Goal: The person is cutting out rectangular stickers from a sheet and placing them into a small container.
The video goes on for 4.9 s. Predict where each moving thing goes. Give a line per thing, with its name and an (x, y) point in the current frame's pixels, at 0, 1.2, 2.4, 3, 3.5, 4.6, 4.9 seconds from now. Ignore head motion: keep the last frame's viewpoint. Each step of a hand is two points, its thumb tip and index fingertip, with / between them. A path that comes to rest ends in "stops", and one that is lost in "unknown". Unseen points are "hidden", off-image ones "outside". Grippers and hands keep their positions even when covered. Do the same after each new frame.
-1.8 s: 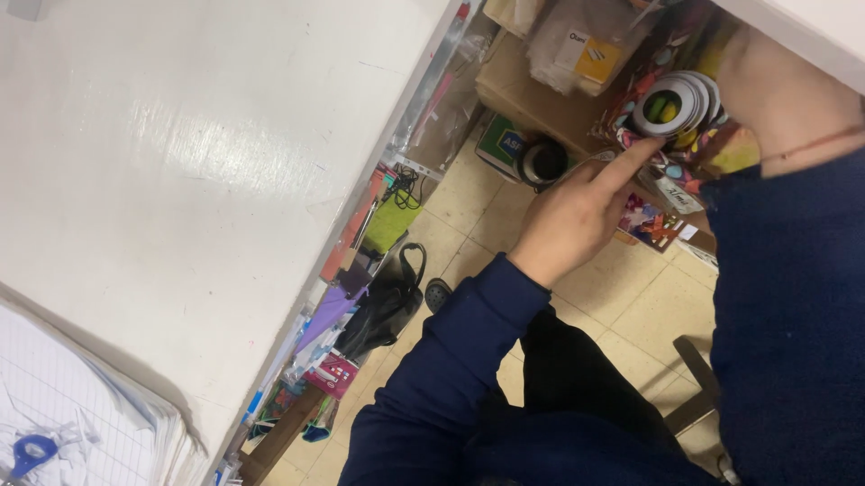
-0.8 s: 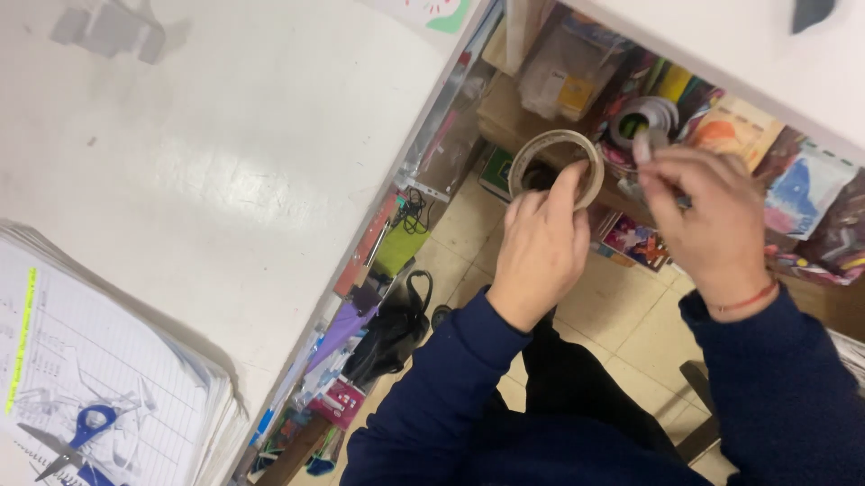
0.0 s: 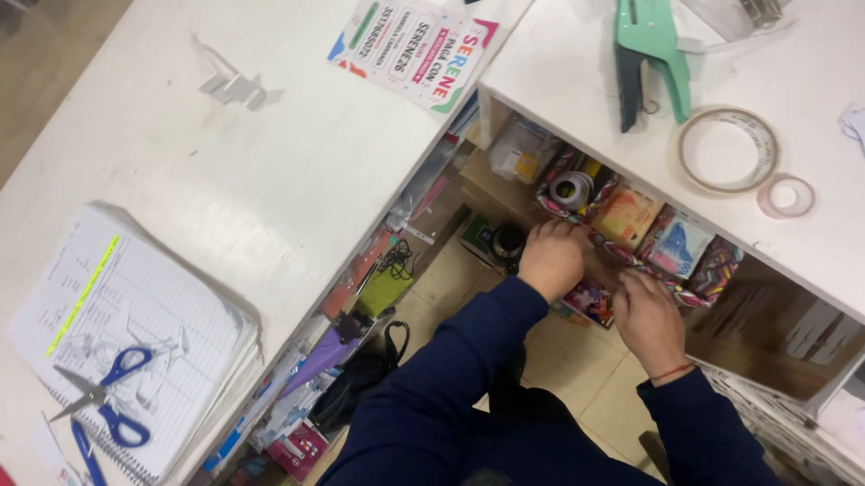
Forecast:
blue-handled scissors: (101, 396) (101, 396) (89, 415) (9, 437) outside outside outside
left hand: (580, 249)/(582, 234) outside outside outside outside outside outside
right hand: (617, 294)/(621, 276) (135, 412)/(98, 365) (123, 417)/(115, 388) (86, 416)/(77, 399) (68, 420)/(66, 407) (39, 440)/outside (42, 455)/(13, 434)

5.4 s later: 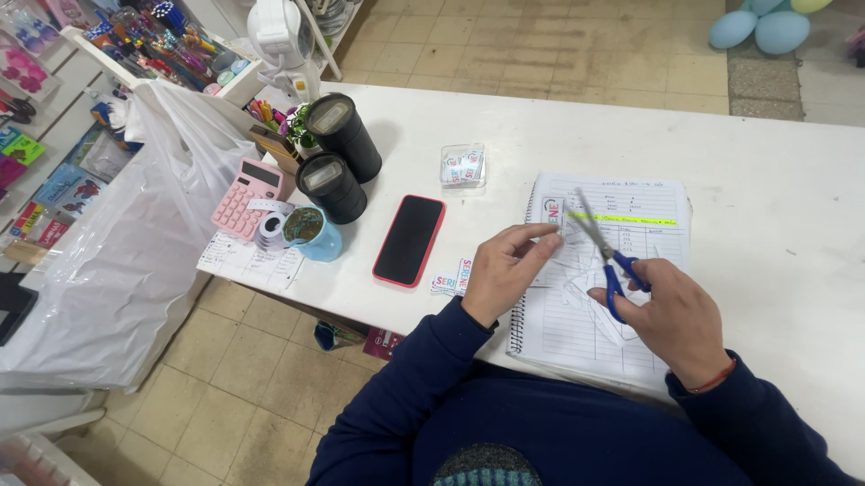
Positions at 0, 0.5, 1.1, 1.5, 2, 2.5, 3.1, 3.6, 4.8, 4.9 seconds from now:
blue-handled scissors: (610, 259) (595, 290) (595, 289) (595, 286) (596, 289) (596, 287) (605, 287) (601, 288) (610, 290) (610, 291)
rectangular SERENE sticker: (551, 216) (558, 222) (565, 225) (564, 224) (563, 228) (564, 230) (584, 243) (580, 246) (588, 275) (588, 276)
left hand: (551, 241)/(555, 232) (560, 252)/(558, 223) (565, 253)/(561, 226) (565, 252)/(562, 224) (564, 254)/(562, 225) (565, 255)/(562, 224) (581, 275)/(582, 243) (579, 275)/(579, 246) (585, 284)/(588, 259) (586, 284)/(589, 259)
right hand: (604, 292)/(634, 274) (585, 325)/(597, 323) (581, 323)/(596, 321) (583, 321)/(598, 322) (583, 321)/(600, 328) (583, 320)/(600, 330) (590, 316)/(604, 326) (587, 317)/(604, 334) (600, 317)/(598, 318) (600, 317)/(598, 318)

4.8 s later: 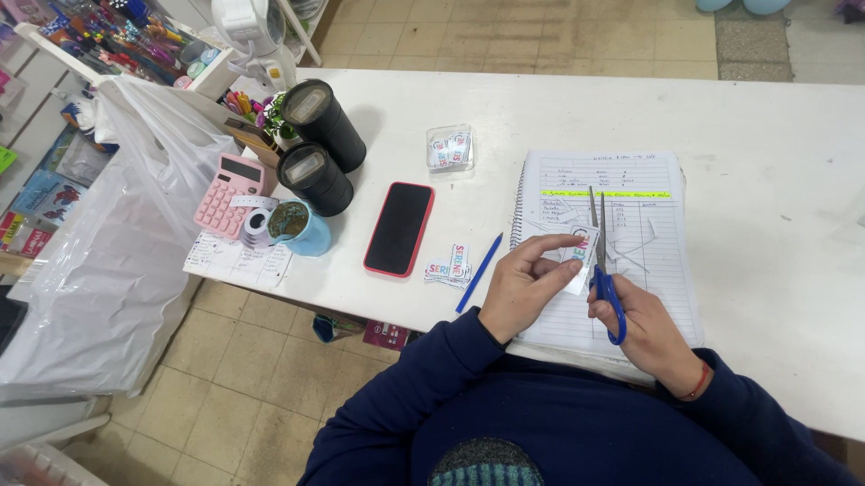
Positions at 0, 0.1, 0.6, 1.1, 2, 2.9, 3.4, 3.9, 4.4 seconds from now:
rectangular SERENE sticker: (580, 259) (580, 260) (582, 255) (570, 243) (558, 235) (557, 256) (555, 252) stops
left hand: (577, 269)/(580, 242) (578, 269)/(581, 243) (578, 270)/(579, 243) (552, 250)/(565, 238) (542, 238)/(548, 222) (567, 255)/(580, 265) (566, 256)/(576, 261) (562, 255)/(567, 266) (567, 254)/(575, 262)
right hand: (594, 301)/(592, 301) (594, 301)/(592, 301) (592, 300)/(595, 304) (591, 304)/(599, 308) (590, 310)/(605, 316) (583, 310)/(589, 312) (592, 312)/(599, 315) stops

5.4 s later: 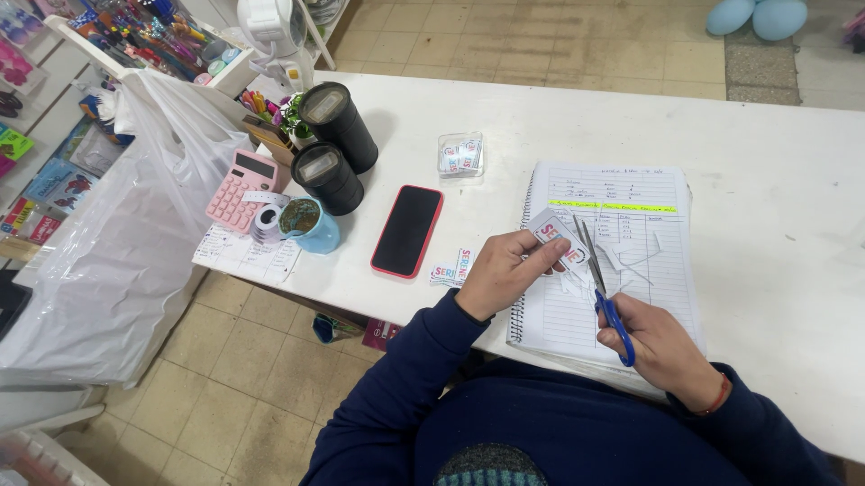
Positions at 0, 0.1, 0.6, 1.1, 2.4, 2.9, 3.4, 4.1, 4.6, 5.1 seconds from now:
rectangular SERENE sticker: (557, 239) (557, 239) (552, 243) (552, 243) (575, 262) (574, 261) (586, 268) (575, 267) (580, 274) (573, 270)
left hand: (562, 247)/(564, 256) (562, 247)/(563, 257) (554, 252)/(551, 262) (555, 251)/(553, 259) (569, 252)/(566, 269) (568, 244)/(566, 268) (579, 262)/(579, 277) (571, 257)/(572, 269) (578, 264)/(579, 275) (575, 260)/(578, 266)

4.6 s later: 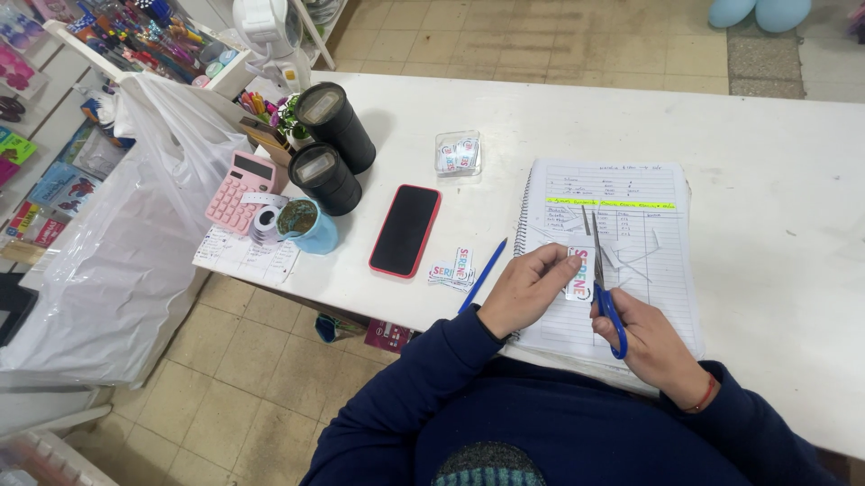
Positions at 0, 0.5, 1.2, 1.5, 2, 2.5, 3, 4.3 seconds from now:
blue-handled scissors: (601, 288) (601, 286) (598, 294) (597, 295) (599, 294) (598, 298) (600, 299) (581, 280)
rectangular SERENE sticker: (578, 273) (571, 269) (565, 253) (563, 252) (563, 253) (568, 270) (562, 264) (487, 251)
left hand: (576, 262)/(577, 274) (573, 258)/(576, 264) (563, 251)/(567, 254) (562, 251)/(563, 257) (563, 250)/(566, 256) (571, 268)/(575, 270) (566, 265)/(566, 263) (484, 250)/(492, 234)
right hand: (592, 318)/(598, 318) (593, 317)/(601, 320) (592, 324)/(609, 329) (591, 325)/(610, 330) (591, 324)/(609, 332) (593, 329)/(606, 331) (595, 330)/(609, 333) (593, 299)/(622, 300)

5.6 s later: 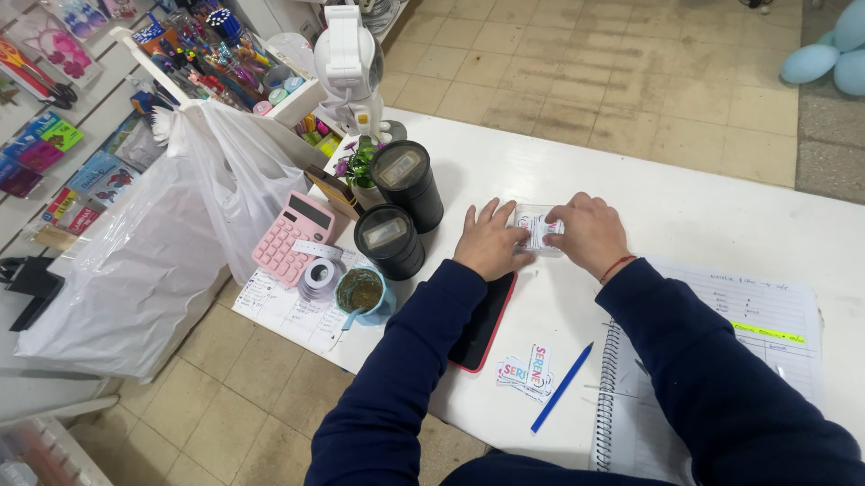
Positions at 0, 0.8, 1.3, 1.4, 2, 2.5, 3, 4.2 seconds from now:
rectangular SERENE sticker: (539, 231) (538, 233) (540, 229) (540, 227) (537, 230) (542, 233) (550, 236) (555, 257)
left hand: (531, 263)/(527, 238) (534, 272)/(532, 240) (529, 268)/(529, 238) (533, 270)/(532, 238) (533, 267)/(533, 225) (536, 265)/(533, 222) (551, 272)/(537, 237) (525, 413)/(527, 381)
right hand: (547, 241)/(551, 224) (547, 235)/(542, 221) (539, 246)/(538, 217) (537, 247)/(538, 214) (538, 239)/(539, 215) (543, 230)/(541, 216) (555, 236)/(552, 219) (560, 397)/(553, 368)

